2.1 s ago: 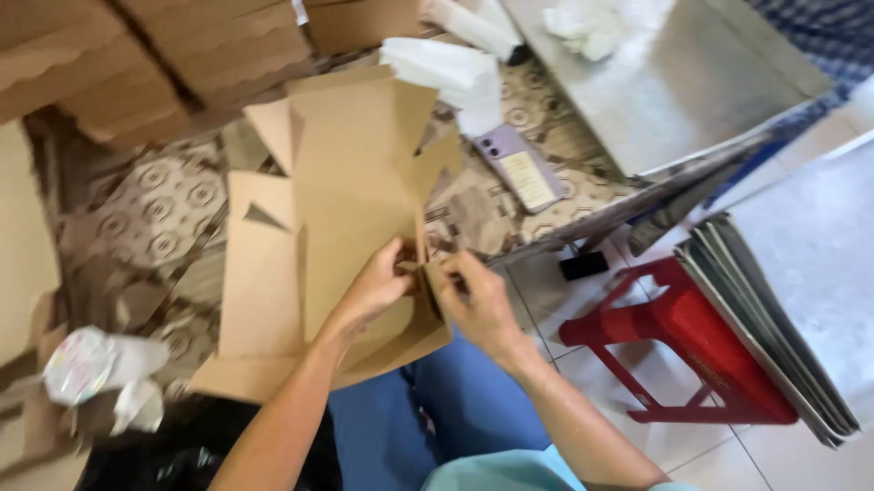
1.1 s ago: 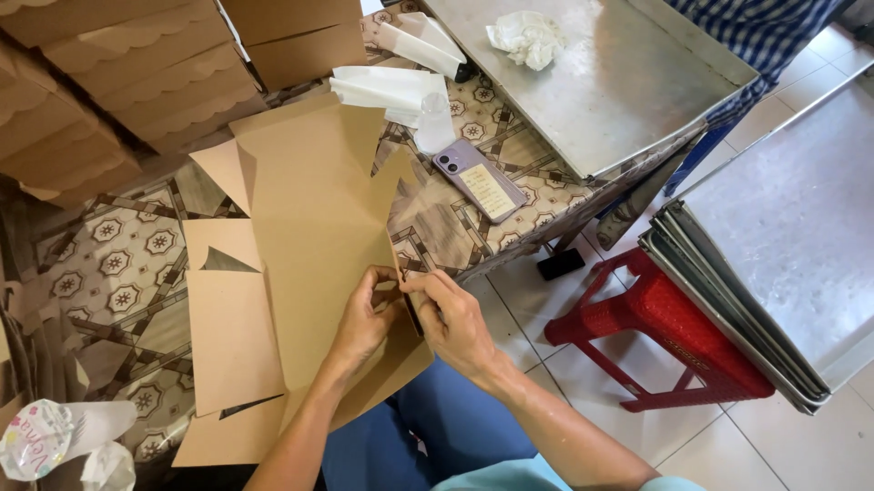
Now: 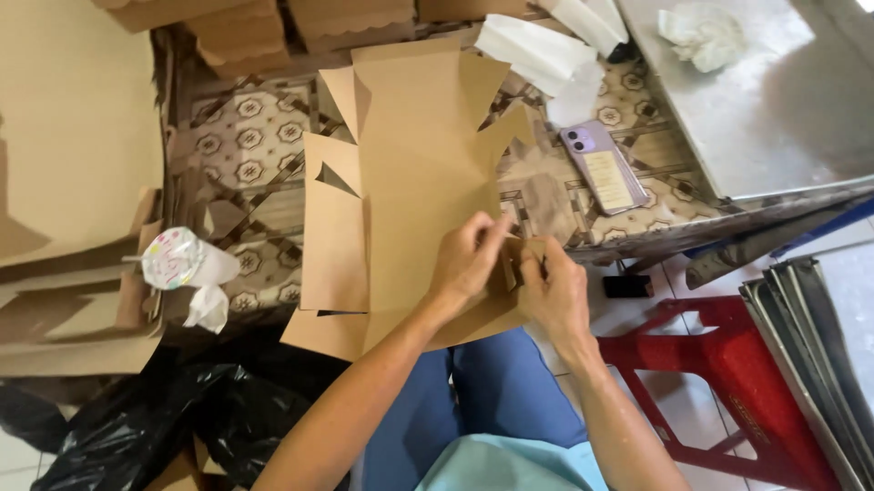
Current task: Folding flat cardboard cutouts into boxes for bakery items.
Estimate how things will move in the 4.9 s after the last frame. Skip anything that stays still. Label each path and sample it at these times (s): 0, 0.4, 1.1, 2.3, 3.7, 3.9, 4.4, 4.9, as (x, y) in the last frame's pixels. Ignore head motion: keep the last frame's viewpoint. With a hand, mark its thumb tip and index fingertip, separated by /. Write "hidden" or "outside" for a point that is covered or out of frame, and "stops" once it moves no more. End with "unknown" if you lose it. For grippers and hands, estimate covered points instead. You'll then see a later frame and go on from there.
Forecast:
brown cardboard box with hinged lid: (417, 205) (408, 212) (405, 193) (378, 179) (355, 126) (338, 124) (384, 136) (389, 176)
left hand: (509, 223)/(502, 242) (518, 263)/(510, 272) (477, 249)/(478, 229) (398, 277)/(406, 249) (399, 219)/(394, 206) (403, 217)/(402, 208) (470, 202)/(468, 224) (260, 215)/(251, 216)
right hand: (528, 261)/(526, 248) (520, 246)/(513, 249) (483, 233)/(498, 236) (483, 178)/(476, 170) (415, 212)/(404, 209) (419, 228)/(398, 214) (477, 224)/(483, 192) (421, 325)/(443, 245)

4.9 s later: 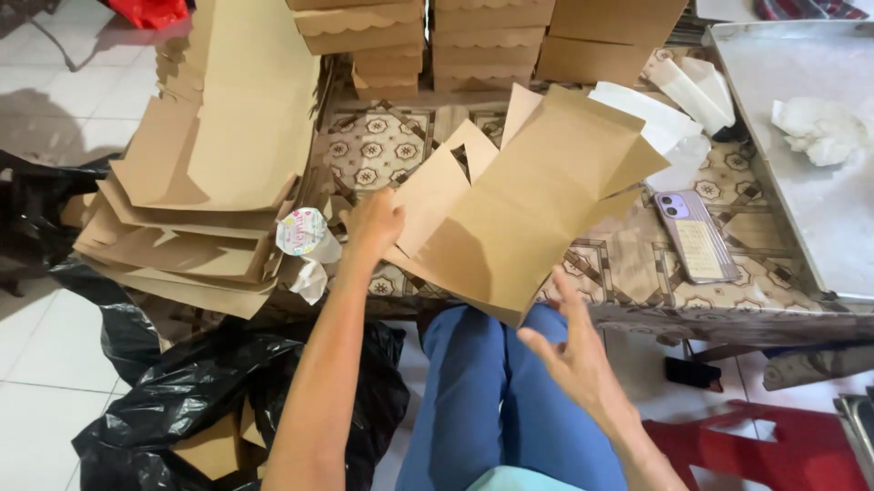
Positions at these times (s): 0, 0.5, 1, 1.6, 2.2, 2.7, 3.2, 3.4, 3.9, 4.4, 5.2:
brown cardboard box with hinged lid: (512, 205) (517, 214) (549, 222) (561, 214) (559, 210) (547, 213) (539, 198) (560, 192) (560, 193) (572, 196) (588, 206)
left hand: (397, 210)/(389, 210) (455, 301)/(448, 251) (528, 304)/(535, 291) (585, 276)/(582, 283) (605, 257)/(606, 259) (443, 271)/(453, 259) (518, 256)/(525, 263) (534, 253)/(543, 265) (528, 239)/(523, 245) (537, 251)/(548, 257) (551, 268)/(568, 262)
right hand: (523, 336)/(560, 270) (640, 310)/(631, 266) (557, 362)/(566, 340) (615, 305)/(615, 305) (595, 289)/(583, 277) (603, 283)/(585, 272) (604, 279)/(586, 276) (598, 279)/(584, 277) (603, 282)/(587, 278) (596, 283)/(584, 276) (591, 287)/(592, 286)

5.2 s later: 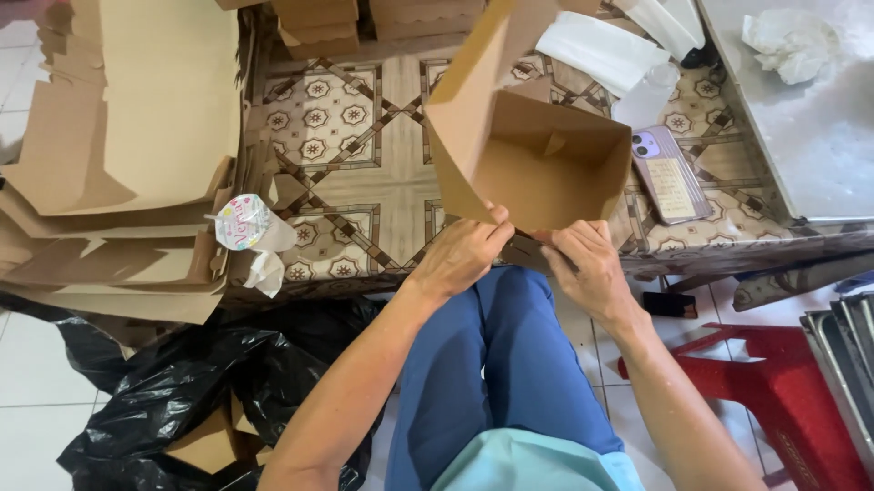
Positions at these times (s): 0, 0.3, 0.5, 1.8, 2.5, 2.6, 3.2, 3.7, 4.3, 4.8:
brown cardboard box with hinged lid: (526, 157) (524, 155) (525, 154) (503, 188) (491, 195) (496, 194) (515, 191) (514, 195) (506, 190) (516, 191)
left hand: (497, 229)/(513, 221) (496, 228)/(512, 218) (484, 227)/(503, 220) (421, 213)/(424, 176) (423, 194)/(416, 168) (422, 189)/(414, 166) (423, 171)/(430, 159) (433, 204)/(435, 189) (413, 192)/(425, 170) (420, 201)/(434, 181)
right hand: (538, 243)/(539, 243) (535, 244)/(536, 247) (525, 248)/(519, 245) (603, 159)/(589, 173) (583, 212)/(574, 212) (596, 209)/(595, 215) (600, 225)/(616, 157) (586, 236)/(589, 148) (573, 233)/(577, 143) (577, 231)/(582, 145)

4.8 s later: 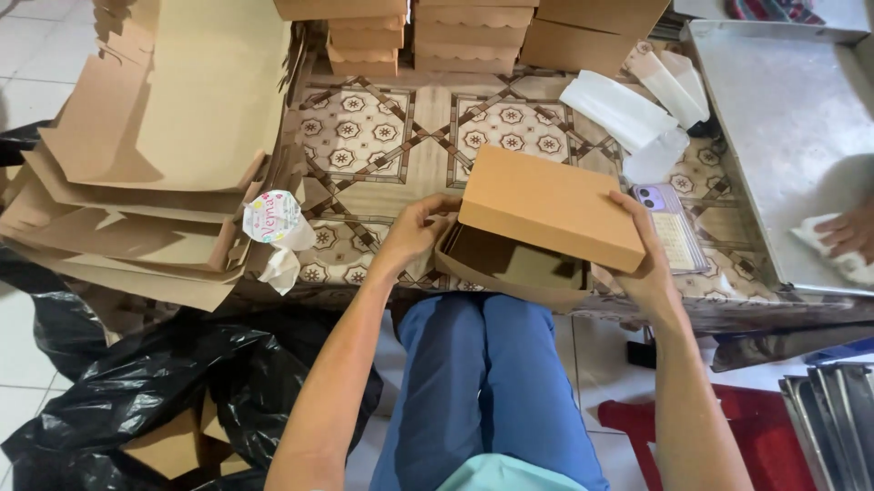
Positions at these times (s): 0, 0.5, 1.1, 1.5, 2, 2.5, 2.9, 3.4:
brown cardboard box with hinged lid: (544, 221) (531, 217) (522, 223) (518, 224) (512, 219) (523, 217) (534, 222) (533, 224)
left hand: (450, 221)/(466, 204) (447, 221)/(459, 209) (445, 239)/(459, 211) (448, 244)/(456, 223) (441, 251)/(441, 185) (461, 256)/(468, 211) (474, 274)/(479, 229) (482, 236)/(460, 212)
right hand: (597, 264)/(611, 186) (588, 266)/(597, 182) (557, 278)/(564, 204) (568, 278)/(555, 217) (565, 288)/(557, 219) (557, 296)/(559, 238) (567, 282)/(565, 254) (592, 237)/(618, 190)

